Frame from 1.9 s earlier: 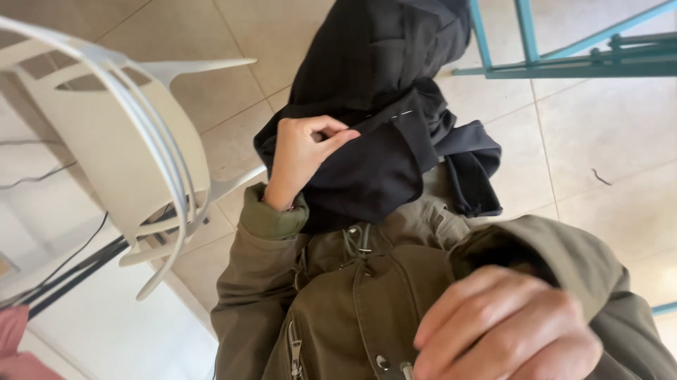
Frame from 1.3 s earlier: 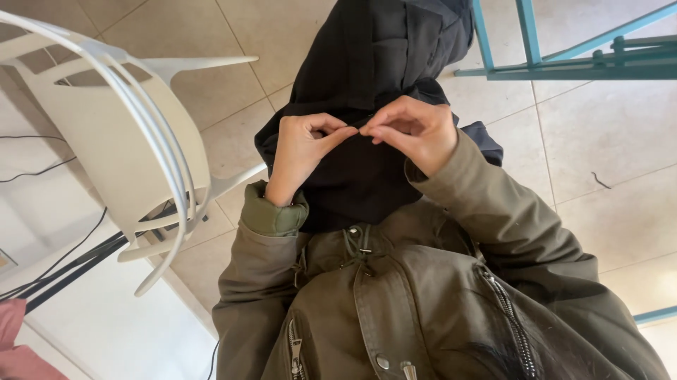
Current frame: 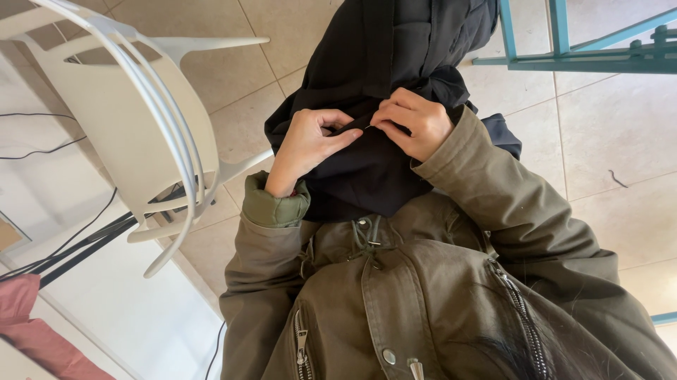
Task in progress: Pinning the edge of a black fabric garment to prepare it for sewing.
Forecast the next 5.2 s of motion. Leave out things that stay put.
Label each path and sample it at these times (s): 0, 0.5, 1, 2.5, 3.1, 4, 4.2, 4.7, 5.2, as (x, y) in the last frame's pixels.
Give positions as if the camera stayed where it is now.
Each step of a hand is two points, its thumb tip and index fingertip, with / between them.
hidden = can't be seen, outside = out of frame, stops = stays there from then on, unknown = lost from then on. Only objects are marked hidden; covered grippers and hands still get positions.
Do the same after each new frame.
black fabric garment: (368, 160) (368, 161) (372, 162) (369, 161) (367, 161) (369, 169) (378, 154) (353, 162) (354, 159)
silver sewing pin: (369, 128) (369, 126) hidden hidden (373, 140) (319, 173) (341, 140) hidden hidden
left hand: (358, 133)/(354, 126) (357, 133)/(353, 124) (367, 133)/(362, 127) (371, 131)/(369, 117) (340, 143)/(357, 137) (286, 139)/(292, 162) (322, 135)/(321, 137) (330, 160)/(337, 153) (333, 156)/(335, 147)
right hand: (378, 125)/(377, 121) (380, 126)/(378, 121) (384, 128)/(381, 124) (384, 122)/(380, 119) (413, 99)/(410, 99) (470, 77)/(471, 86) (456, 57)/(465, 63) (350, 178)/(335, 170) (357, 151)/(355, 142)

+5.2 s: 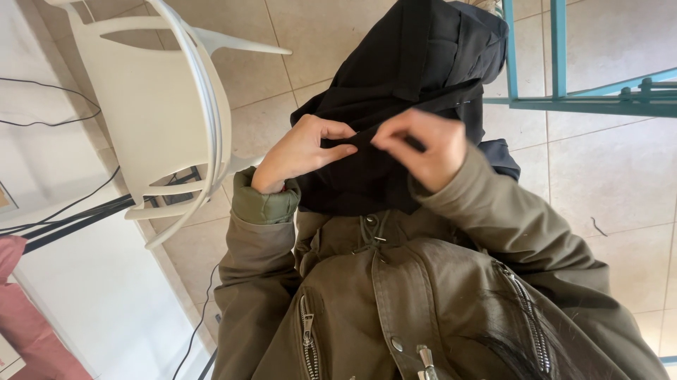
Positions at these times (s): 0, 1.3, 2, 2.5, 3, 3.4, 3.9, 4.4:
black fabric garment: (372, 156) (357, 163) (357, 162) (362, 161) (362, 163) (363, 162) (365, 162) (411, 164)
silver sewing pin: hidden (356, 142) (357, 143) (361, 146) hidden hidden hidden (433, 157)
left hand: (354, 150)/(356, 143) (341, 155)/(340, 144) (346, 155)/(342, 142) (349, 151)/(352, 144) (351, 156)/(355, 147) (352, 155)/(355, 148) (357, 156)/(360, 146) (381, 154)/(386, 143)
right hand: (381, 144)/(381, 136) (365, 140)/(365, 135) (364, 144)/(365, 140) (365, 146)/(368, 140) (369, 148)/(369, 142) (371, 146)/(371, 139) (378, 144)/(375, 135) (467, 165)/(465, 151)

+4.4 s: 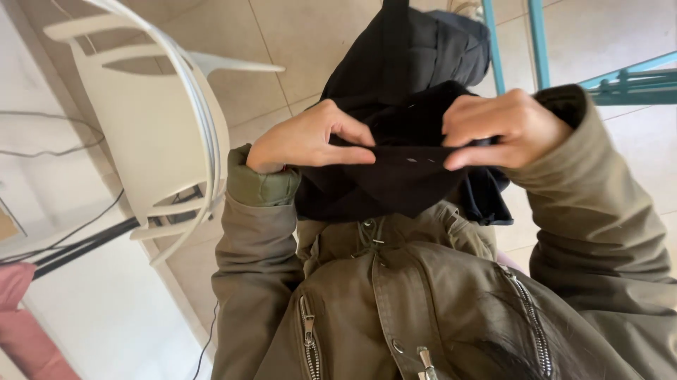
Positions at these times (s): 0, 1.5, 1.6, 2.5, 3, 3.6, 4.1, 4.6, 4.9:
black fabric garment: (400, 169) (378, 150) (378, 148) (378, 153) (380, 153) (380, 154) (395, 143) (387, 146) (384, 143)
silver sewing pin: (420, 160) (396, 137) (399, 132) (390, 138) hidden hidden hidden hidden hidden
left hand: (370, 161)/(375, 150) (373, 138)/(366, 142) (374, 134)/(363, 143) (379, 148)/(373, 144) (382, 159)/(379, 144) (375, 154)/(374, 144) (381, 170)/(376, 135) (371, 149)/(369, 137) (365, 149)/(369, 139)
right hand: (453, 166)/(451, 153) (397, 161)/(393, 147) (399, 158)/(391, 142) (393, 153)/(388, 146) (397, 156)/(392, 144) (405, 161)/(405, 154) (521, 351)/(503, 347) (415, 157)/(407, 145) (385, 127)/(385, 123)

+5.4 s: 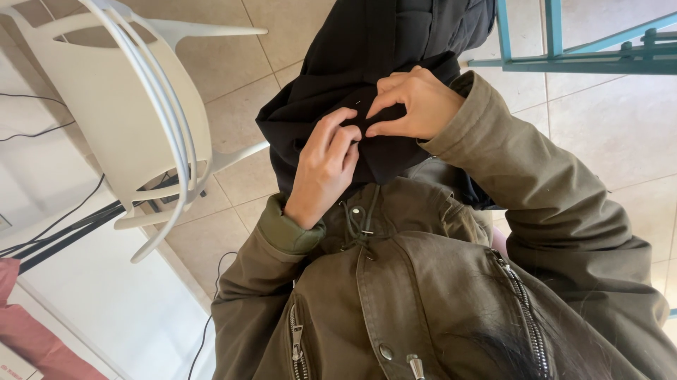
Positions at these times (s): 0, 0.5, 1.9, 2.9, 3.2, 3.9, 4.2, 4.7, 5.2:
black fabric garment: (372, 129) (369, 130) (385, 124) (361, 135) (361, 139) (362, 135) stops
silver sewing pin: hidden hidden hidden (362, 123) (359, 132) (364, 135) (367, 137) (370, 140) (370, 143)
left hand: (353, 141)/(355, 132) (367, 128)/(358, 122) (359, 140)/(348, 134) (343, 140)/(333, 136) (344, 145)/(334, 140) (354, 150)/(340, 146) (359, 152)/(345, 147) stops

